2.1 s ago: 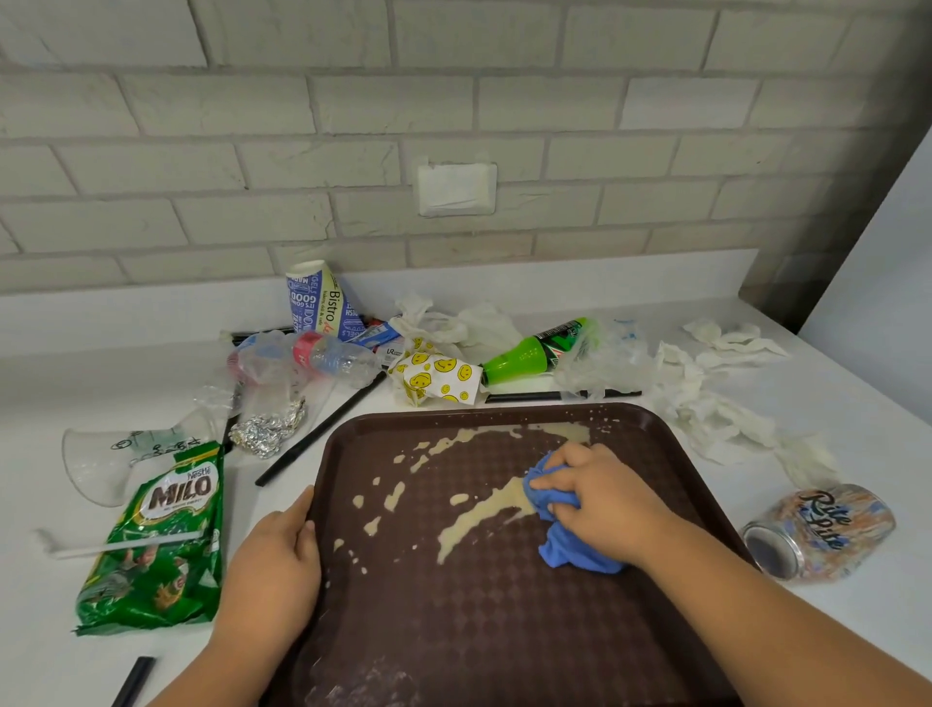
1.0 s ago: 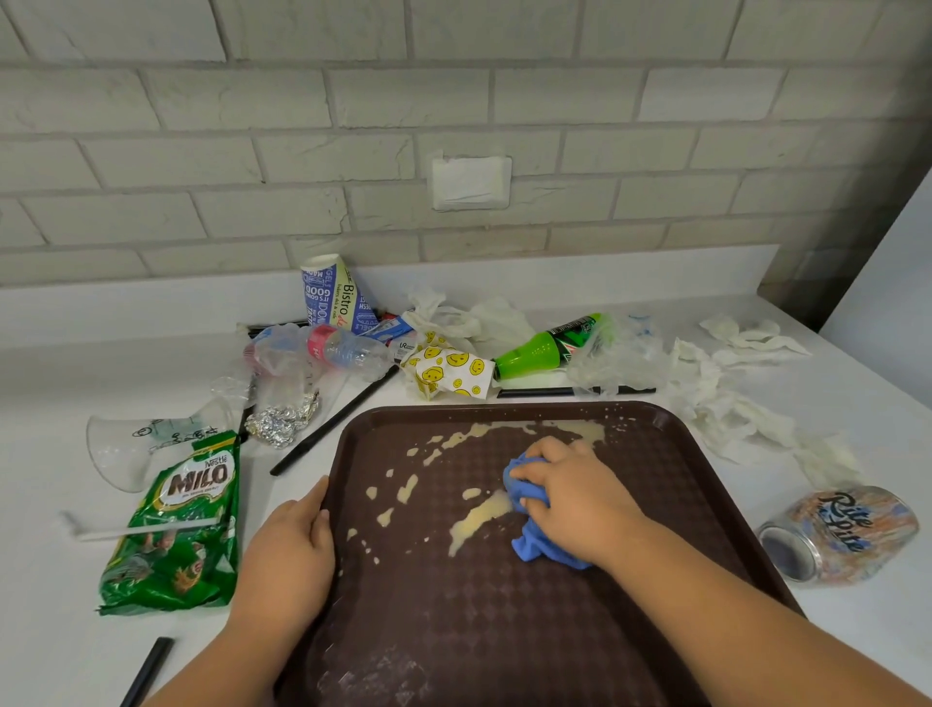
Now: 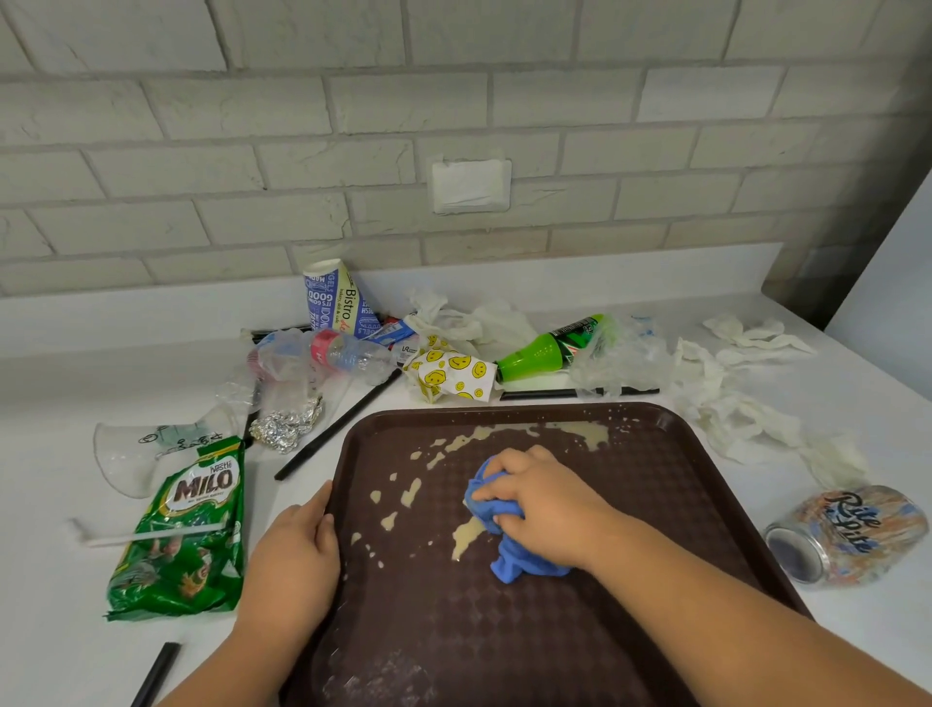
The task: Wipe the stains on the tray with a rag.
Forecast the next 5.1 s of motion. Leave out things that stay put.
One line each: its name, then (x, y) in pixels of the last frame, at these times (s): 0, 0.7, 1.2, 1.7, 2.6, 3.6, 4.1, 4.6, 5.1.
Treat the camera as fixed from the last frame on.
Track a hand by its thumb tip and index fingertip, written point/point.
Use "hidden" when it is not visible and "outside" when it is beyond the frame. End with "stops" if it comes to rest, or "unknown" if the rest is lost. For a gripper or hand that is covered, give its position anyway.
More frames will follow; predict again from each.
blue rag: (505, 525) (507, 549) (485, 565) (471, 567) (553, 528) (603, 563) (615, 541) (622, 467) (599, 450)
right hand: (496, 507)/(467, 493) (493, 514)/(459, 519) (473, 538)/(436, 532) (460, 531)/(426, 529) (538, 516)/(510, 499) (593, 571)/(574, 580) (601, 542)/(574, 535) (612, 440)/(605, 408) (601, 426)/(593, 405)

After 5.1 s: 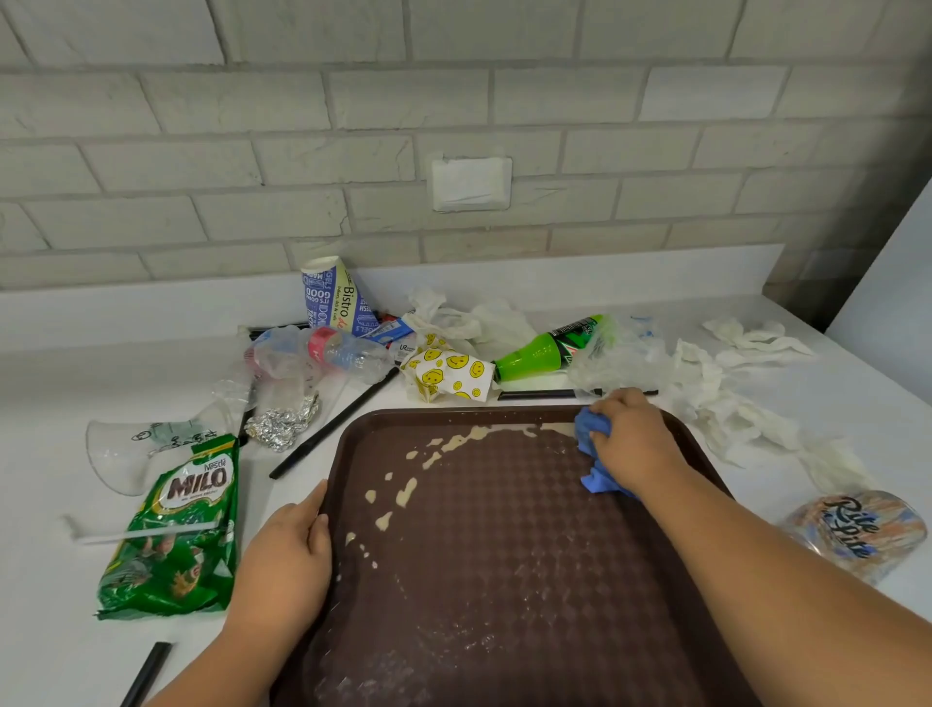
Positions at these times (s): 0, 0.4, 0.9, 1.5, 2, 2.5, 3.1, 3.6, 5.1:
blue rag: (597, 452) (598, 467) (585, 472) (568, 467) (591, 483) (610, 444) (570, 441) (571, 451) (494, 625)
right hand: (599, 428)/(592, 406) (597, 431)/(578, 426) (561, 446)/(561, 423) (570, 440)/(545, 425) (570, 455)/(537, 445) (593, 435)/(603, 388) (556, 455)/(552, 420) (557, 451)/(551, 427) (510, 670)/(470, 629)

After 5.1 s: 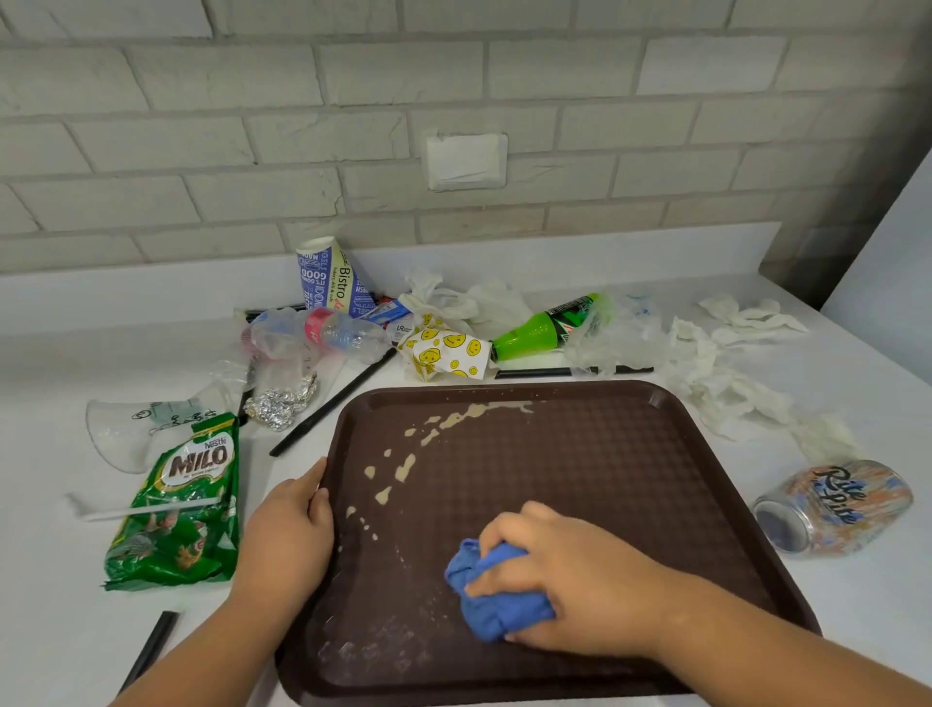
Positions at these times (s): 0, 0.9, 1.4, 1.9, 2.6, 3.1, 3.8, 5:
blue rag: (492, 590) (434, 533) (587, 418) (521, 418) (532, 416) (510, 414) (466, 410) (461, 427)
crushed smiley-face paper cup: (447, 351) (447, 351) (447, 351) (447, 351) (447, 351) (447, 351) (439, 352) (421, 352)
right hand: (508, 631)/(469, 595) (442, 559)/(413, 532) (582, 422)/(577, 407) (507, 416)/(524, 387) (524, 403)/(546, 380) (502, 405)/(524, 384) (468, 417)/(471, 393) (469, 436)/(447, 413)

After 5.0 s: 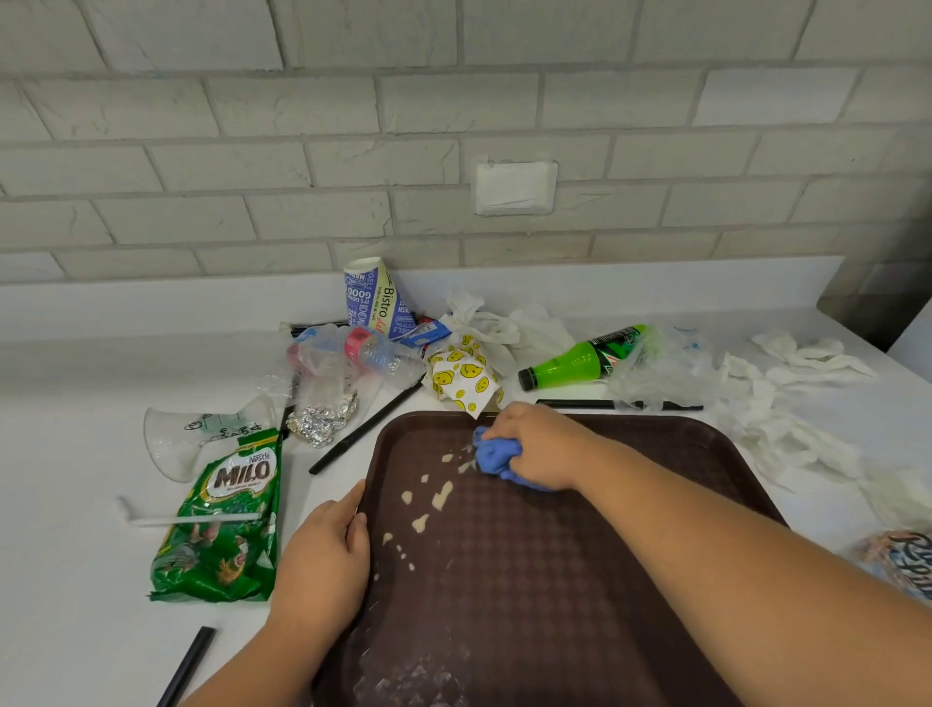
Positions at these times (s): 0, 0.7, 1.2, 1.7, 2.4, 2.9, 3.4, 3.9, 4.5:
blue rag: (499, 456) (476, 450) (499, 457) (642, 444) (639, 440) (575, 441) (514, 443) (454, 473) (458, 497)
right hand: (508, 467)/(485, 441) (492, 463)/(469, 430) (512, 468)/(487, 437) (654, 454)/(649, 438) (647, 453)/(651, 425) (584, 431)/(561, 425) (529, 462)/(515, 438) (477, 484)/(444, 460) (472, 504)/(449, 495)

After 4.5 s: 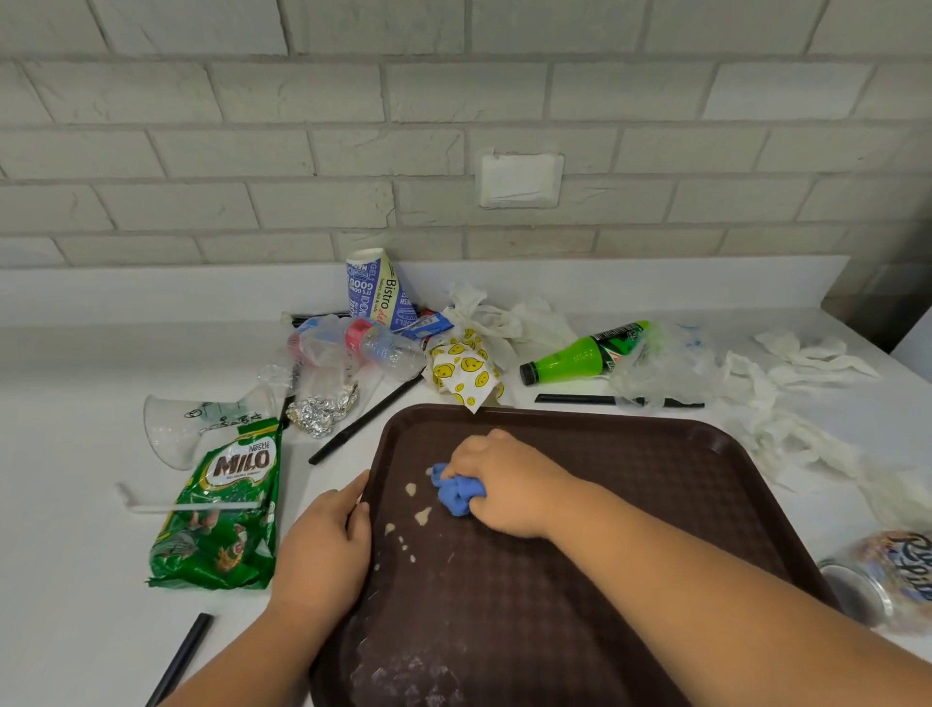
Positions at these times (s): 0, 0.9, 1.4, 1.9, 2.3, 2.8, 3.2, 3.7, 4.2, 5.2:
blue rag: (457, 490) (464, 526) (437, 540) (433, 531) (459, 497) (424, 494) (419, 519) (418, 507) (410, 545) (496, 511)
right hand: (472, 497)/(449, 488) (475, 531)/(446, 512) (431, 555)/(406, 515) (429, 535)/(403, 514) (459, 502)/(440, 486) (423, 501)/(405, 474) (423, 523)/(395, 509) (427, 507)/(398, 486) (414, 543)/(380, 531) (498, 514)/(465, 515)

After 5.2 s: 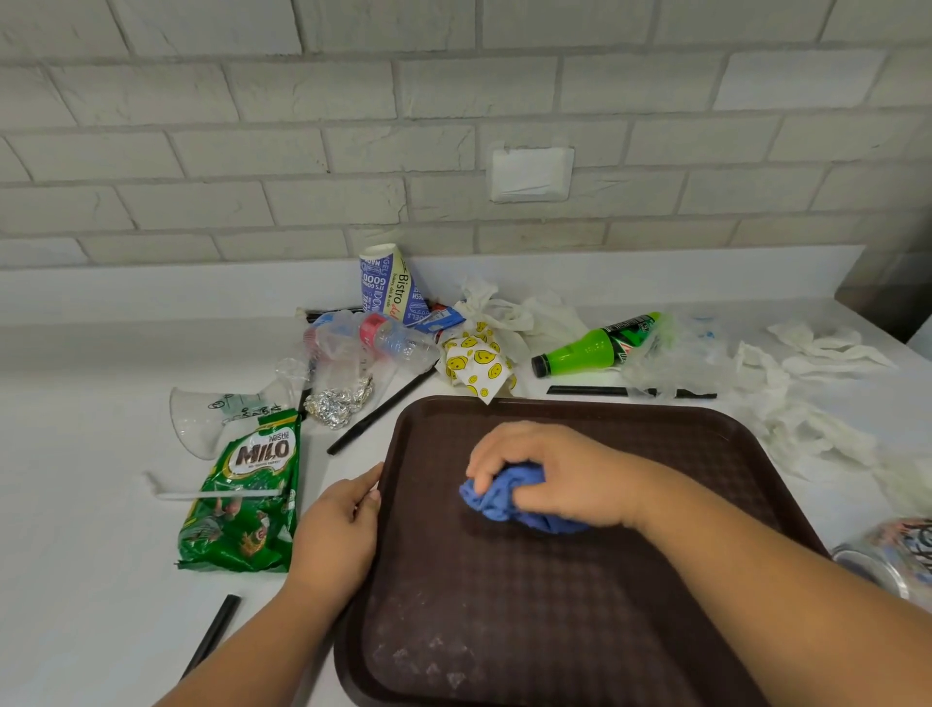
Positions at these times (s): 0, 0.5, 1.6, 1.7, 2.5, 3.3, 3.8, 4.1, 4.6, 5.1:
blue rag: (513, 497) (458, 537) (448, 458) (465, 458) (669, 459) (461, 583) (513, 567) (486, 604) (464, 537) (453, 456)
right hand: (514, 499)/(482, 500) (450, 571)/(422, 531) (440, 456)/(432, 408) (458, 451)/(451, 406) (658, 435)/(683, 425) (472, 574)/(422, 567) (526, 541)/(481, 546) (495, 655)/(451, 641) (450, 578)/(417, 525) (443, 445)/(428, 409)

